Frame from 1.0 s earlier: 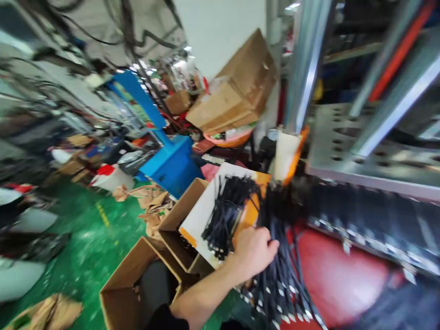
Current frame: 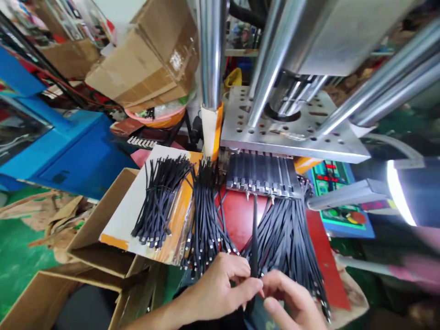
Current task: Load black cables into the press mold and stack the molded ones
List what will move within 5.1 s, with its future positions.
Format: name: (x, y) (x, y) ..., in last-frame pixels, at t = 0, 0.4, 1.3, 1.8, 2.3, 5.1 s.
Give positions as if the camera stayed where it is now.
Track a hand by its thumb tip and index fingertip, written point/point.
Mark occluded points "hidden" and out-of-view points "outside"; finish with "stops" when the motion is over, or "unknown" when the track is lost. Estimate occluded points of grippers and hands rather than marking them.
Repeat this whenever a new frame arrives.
flat black cable: (254, 243) (263, 261) (273, 223) (290, 171) (288, 170) hidden
flat black cable: hidden (277, 263) (275, 228) (293, 176) (292, 174) hidden
left hand: (270, 288)/(249, 308) (275, 264)/(272, 253) (292, 181)/(277, 193) (281, 198)/(287, 188) (285, 206)/(289, 187) unknown
right hand: (254, 293)/(253, 296) (263, 263)/(258, 280) (260, 269)/(262, 286) (285, 165)/(294, 178) (291, 165)/(288, 167) (378, 249)/(364, 246)

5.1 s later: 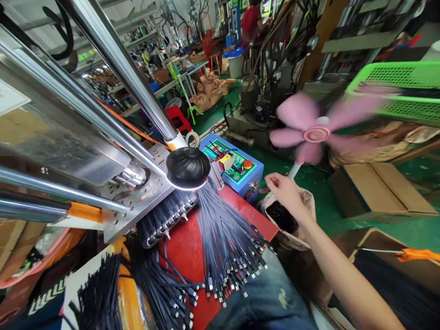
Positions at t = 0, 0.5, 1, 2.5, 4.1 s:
flat black cable: hidden hidden (251, 184) (214, 279) (244, 307)
flat black cable: hidden hidden (258, 179) (229, 266) (259, 283)
right hand: (264, 180)/(262, 184) (224, 156)/(227, 152) (261, 196)/(263, 202) (307, 202)/(295, 209) unknown

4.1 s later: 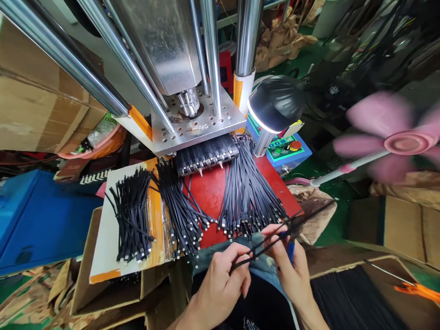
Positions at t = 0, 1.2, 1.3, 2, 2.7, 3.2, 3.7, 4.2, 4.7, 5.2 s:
blue-handled cutting pliers: hidden (273, 257) (273, 257) (278, 247) (364, 161) (329, 198) (294, 233) (276, 244) (290, 256) (288, 265)
flat black cable: (265, 243) (275, 229) (275, 231) (259, 252) (247, 242) (253, 238) (260, 234) (262, 244) (268, 230) (290, 231)
flat black cable: (289, 234) (293, 239) (292, 240) (283, 255) (377, 140) hidden hidden hidden hidden hidden
left hand: (252, 255)/(257, 272) (274, 264)/(269, 295) (275, 263)/(270, 295) (267, 256)/(261, 289) (247, 250)/(262, 257) unknown

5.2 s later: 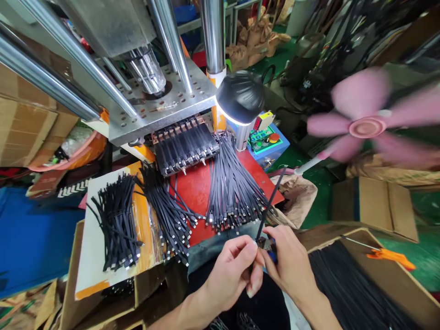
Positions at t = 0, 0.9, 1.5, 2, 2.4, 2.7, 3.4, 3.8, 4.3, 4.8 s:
blue-handled cutting pliers: (269, 248) (277, 253) (277, 251) (277, 257) (276, 286) (286, 261) (274, 260) (269, 256) (271, 285) (275, 246)
flat black cable: (265, 216) (268, 220) (267, 220) (257, 236) (256, 261) (262, 271) (263, 226) (247, 226) (255, 252) (252, 255)
left hand: (256, 243)/(257, 264) (265, 237)/(264, 255) (258, 238)/(264, 250) (256, 246)/(259, 262) (258, 279)/(253, 295) (255, 280)/(249, 296) (252, 250)/(259, 258) (246, 248)/(253, 254) (248, 276)/(244, 282) (237, 265)/(246, 279)
right hand: (264, 243)/(261, 235) (270, 246)/(269, 239) (276, 246)/(270, 244) (267, 257)/(273, 268) (282, 311)/(276, 316) (274, 274)/(263, 275) (271, 253)/(263, 244) (270, 252)/(263, 249) (273, 321)/(263, 327) (268, 257)/(255, 256)

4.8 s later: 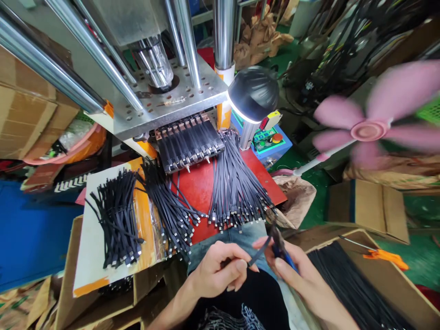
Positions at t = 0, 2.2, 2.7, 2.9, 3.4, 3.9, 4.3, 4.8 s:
flat black cable: (258, 254) (162, 238) hidden hidden hidden hidden hidden hidden
bunch of molded black cables: hidden hidden (187, 131) (185, 134) (192, 219) (231, 236) (235, 264) (131, 248)
black plastic molding runner: hidden hidden hidden hidden (198, 204) (340, 160) hidden hidden
left hand: (246, 264)/(252, 278) (160, 232)/(173, 246) (181, 256)/(185, 249) (186, 261)/(191, 253) (170, 264)/(199, 211) (240, 253)/(243, 275) (238, 302)/(257, 315) (126, 286)/(147, 276)

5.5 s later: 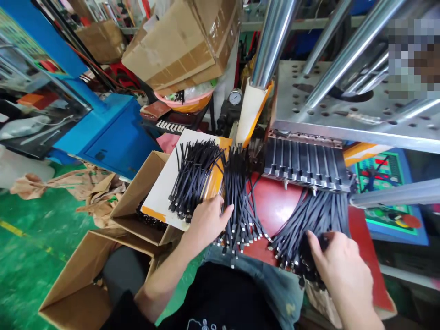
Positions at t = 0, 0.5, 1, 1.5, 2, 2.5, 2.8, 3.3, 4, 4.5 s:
flat black cable: hidden (230, 192) (291, 221) (306, 246) (295, 228) (292, 227) (285, 220) (273, 151) (274, 152) (278, 156)
flat black cable: hidden hidden (316, 234) (316, 243) (302, 228) (306, 227) (293, 221) (279, 154) (281, 153) (284, 159)
left hand: (226, 207)/(223, 210) (231, 193)/(227, 202) (312, 237)/(277, 246) (333, 261)/(303, 277) (310, 214)/(307, 226) (344, 214)/(309, 221) (318, 194)/(300, 204) (270, 145)/(273, 141) (269, 183)/(279, 169) (279, 176)/(282, 155)
right hand: (309, 230)/(318, 236) (312, 232)/(311, 240) (320, 233)/(315, 246) (311, 264)/(305, 267) (296, 231)/(288, 241) (291, 231)/(283, 237) (272, 232)/(270, 246) (283, 154)/(287, 165) (278, 147)/(282, 150) (292, 159)/(281, 149)

